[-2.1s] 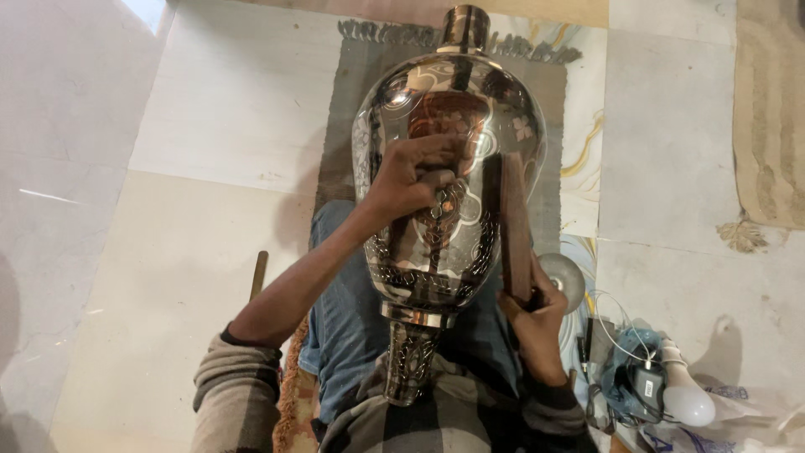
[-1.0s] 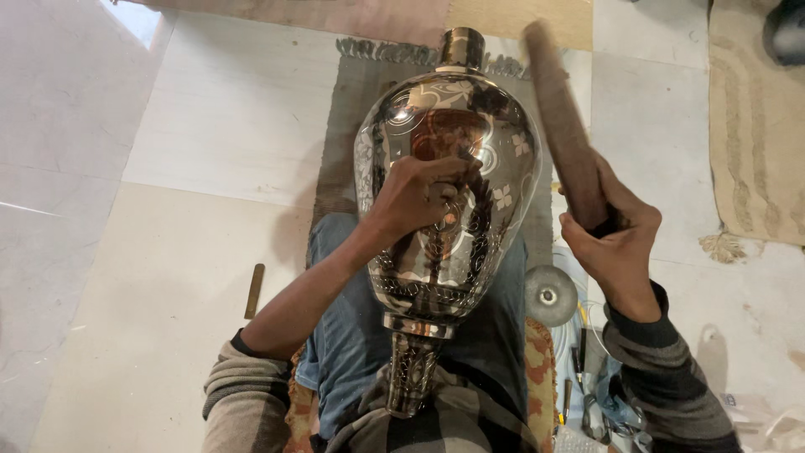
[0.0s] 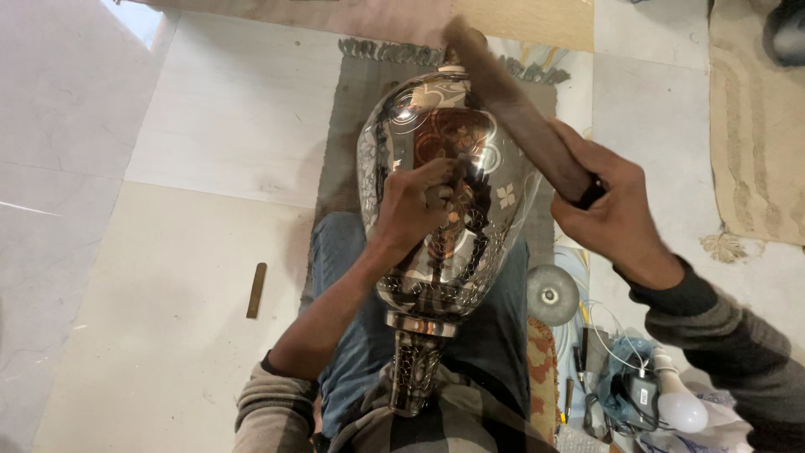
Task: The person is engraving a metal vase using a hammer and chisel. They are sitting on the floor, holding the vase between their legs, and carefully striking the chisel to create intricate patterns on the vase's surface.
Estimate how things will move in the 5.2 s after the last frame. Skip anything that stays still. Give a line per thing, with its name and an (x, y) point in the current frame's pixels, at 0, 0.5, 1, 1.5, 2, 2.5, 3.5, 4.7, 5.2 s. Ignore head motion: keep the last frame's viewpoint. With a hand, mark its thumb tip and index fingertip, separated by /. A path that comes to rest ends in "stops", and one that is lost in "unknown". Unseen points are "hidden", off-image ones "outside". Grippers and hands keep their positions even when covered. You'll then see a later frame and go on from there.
wooden mallet stick: (528, 120) (455, 143) (453, 150) (605, 120) (687, 127) (698, 185) (542, 296) (516, 200) (572, 205)
small metal chisel: (453, 170) (437, 177) (425, 179) (607, 341) (625, 394) (570, 314) (476, 177) hidden (464, 193)
left hand: (441, 194)/(462, 160) (438, 203)/(438, 167) (424, 198)/(429, 173) (614, 372)/(609, 344) (637, 416)/(648, 409) outside (458, 185)/(489, 171) (444, 197)/(482, 181) (435, 198)/(477, 187)
right hand: (561, 198)/(551, 114) (526, 174)/(458, 124) (531, 195)/(481, 138) (584, 154)/(589, 143) (660, 130)/(657, 139) (690, 156)/(671, 166) (495, 333)/(507, 322) (526, 246)/(534, 226) (514, 241)/(525, 235)

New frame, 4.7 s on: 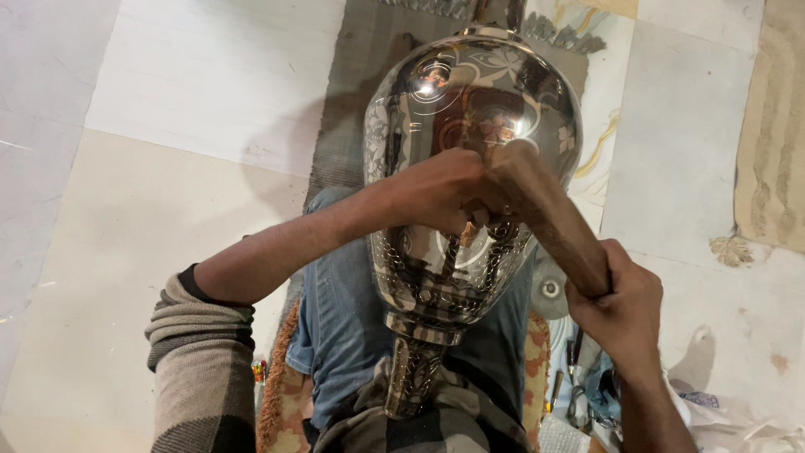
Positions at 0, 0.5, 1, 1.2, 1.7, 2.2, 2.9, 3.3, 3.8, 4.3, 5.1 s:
wooden mallet stick: (557, 224) (630, 245) (544, 281) (536, 312) (530, 337) (512, 331) (571, 371) (523, 314) (512, 294) (553, 351) (522, 301)
small metal chisel: hidden (504, 220) (493, 232) (482, 239) (466, 240) (455, 245) (469, 237) (505, 230) (495, 233) (490, 241) (496, 235)
left hand: (475, 218)/(528, 206) (466, 221)/(521, 215) (467, 224)/(501, 234) (468, 240)/(481, 249) (443, 230)/(449, 240) (446, 216)/(449, 233) (455, 244)/(447, 227) (479, 223)/(488, 229) (476, 220)/(506, 240) (471, 226)/(485, 245) (478, 220)/(496, 232)
right hand: (563, 279)/(576, 259) (552, 276)/(565, 269) (515, 317)/(533, 312) (509, 313)/(526, 320) (512, 321)/(544, 328) (499, 314)/(517, 305) (514, 309)/(518, 321) (490, 323)/(501, 319) (482, 324)/(495, 313) (502, 311)/(512, 312) (510, 308)/(515, 313)

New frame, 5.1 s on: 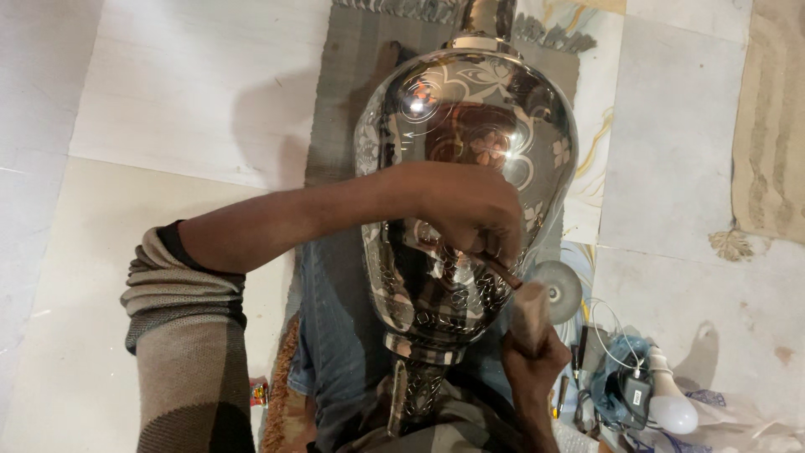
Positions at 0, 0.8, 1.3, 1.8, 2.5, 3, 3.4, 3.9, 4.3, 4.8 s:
wooden mallet stick: (528, 321) (584, 247) (685, 288) (587, 264) (562, 310) (696, 276) (649, 332) (653, 288) (608, 342) (561, 375)
small metal chisel: (501, 271) (509, 225) (510, 256) (483, 229) (554, 269) (557, 276) (556, 289) (563, 278) (553, 297) (522, 312)
left hand: (481, 255)/(500, 268) (478, 245)/(523, 223) (482, 259)/(524, 246) (474, 242)/(498, 219) (525, 280)/(570, 257) (523, 297)/(567, 275) (528, 288)/(571, 283) (524, 295)/(569, 272) (515, 288)/(571, 298) (500, 307)/(525, 324)
right hand: (517, 329)/(522, 334) (606, 294)/(616, 280) (602, 317)/(608, 312) (606, 330)/(615, 309) (543, 360)/(559, 358) (635, 342)/(646, 322) (597, 360)/(607, 350) (626, 342)/(640, 326) (561, 365)/(573, 364) (519, 361)/(534, 360)

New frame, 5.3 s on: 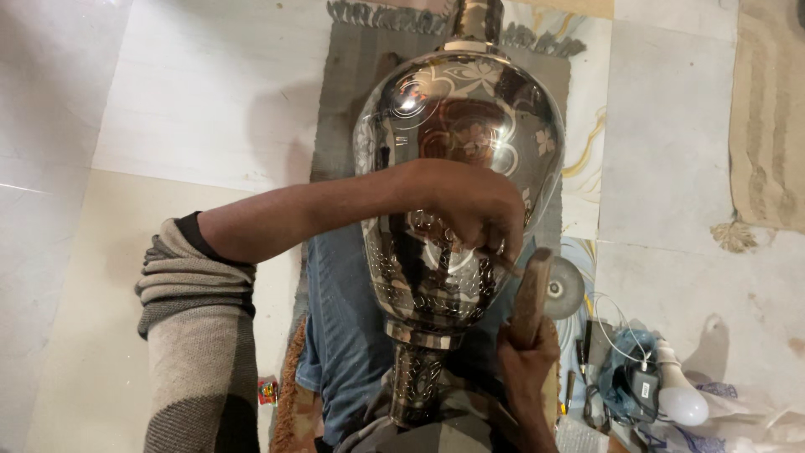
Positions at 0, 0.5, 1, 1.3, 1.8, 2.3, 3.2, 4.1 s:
wooden mallet stick: (528, 305) (527, 306) (538, 315) (578, 352) (527, 355) (511, 319) (529, 304) (576, 268)
small metal chisel: (502, 262) (518, 256) (513, 259) (515, 257) (490, 275) (488, 278) (518, 266) (524, 238)
left hand: (479, 248)/(500, 266) (489, 239)/(523, 257) (486, 243)/(523, 264) (491, 242)/(520, 260) (477, 257)/(479, 272) (475, 253)/(477, 273) (492, 248)/(527, 269) (488, 237)/(534, 233)
right hand: (503, 328)/(515, 320) (495, 333)/(505, 325) (517, 315)/(527, 318) (516, 315)/(524, 323) (512, 315)/(514, 322) (507, 314)/(523, 313) (520, 305)/(525, 312) (562, 298)/(570, 290)

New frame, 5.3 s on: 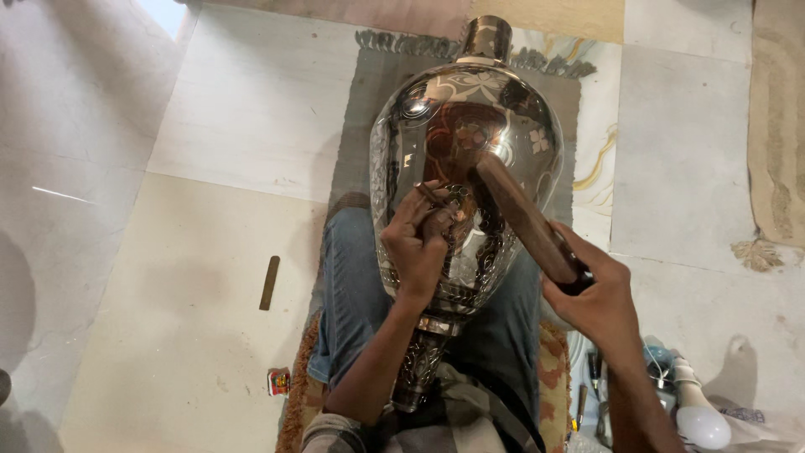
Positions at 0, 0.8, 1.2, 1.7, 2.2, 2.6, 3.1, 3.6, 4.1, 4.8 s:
wooden mallet stick: (535, 226) (549, 183) (550, 171) (522, 141) (531, 151) (548, 185) (536, 274) (560, 233) (561, 232) (559, 275)
small metal chisel: (431, 196) (436, 215) (437, 218) (458, 190) (457, 191) (433, 184) (459, 188) (462, 196) (467, 195) (473, 217)
left hand: (443, 210)/(438, 183) (441, 211)/(441, 194) (443, 211)/(441, 191) (445, 204)/(456, 183) (451, 206)/(457, 181) (441, 204)/(446, 181) (440, 195)/(467, 177) (438, 203)/(469, 191) (439, 209)/(470, 193) (447, 217)/(486, 211)
right hand: (543, 275)/(556, 218) (549, 210)/(470, 152) (535, 210)/(457, 154) (575, 215)/(521, 144) (586, 210)/(525, 147) (579, 224)/(539, 162) (521, 317)/(544, 270) (570, 272)/(573, 216) (570, 264)/(569, 194) (545, 304)/(577, 266)

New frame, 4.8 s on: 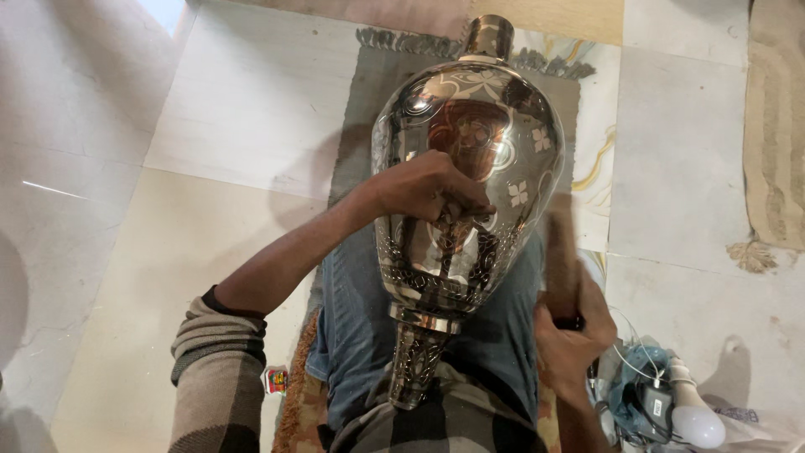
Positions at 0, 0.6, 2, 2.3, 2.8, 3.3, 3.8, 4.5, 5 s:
wooden mallet stick: (562, 271) (584, 285) (542, 285) (583, 266) (636, 258) (591, 221) (618, 192) (596, 243) (564, 311)
small metal chisel: (478, 211) (475, 208) (514, 203) (515, 204) (507, 200) (488, 168) (495, 178) (502, 183) (449, 166)
left hand: (452, 212)/(491, 206) (448, 210)/(486, 204) (486, 204)/(528, 197) (486, 205)/(528, 199) (480, 200)/(520, 189) (466, 178)/(492, 155) (468, 203)/(504, 170) (477, 206)/(516, 186) (452, 186)/(456, 159)
right hand: (548, 300)/(581, 262) (540, 303)/(579, 273) (521, 325)/(552, 284) (568, 297)/(601, 259) (584, 276)/(635, 240) (569, 250)/(603, 196) (611, 232)/(639, 171) (601, 269)/(595, 209) (550, 300)/(557, 288)

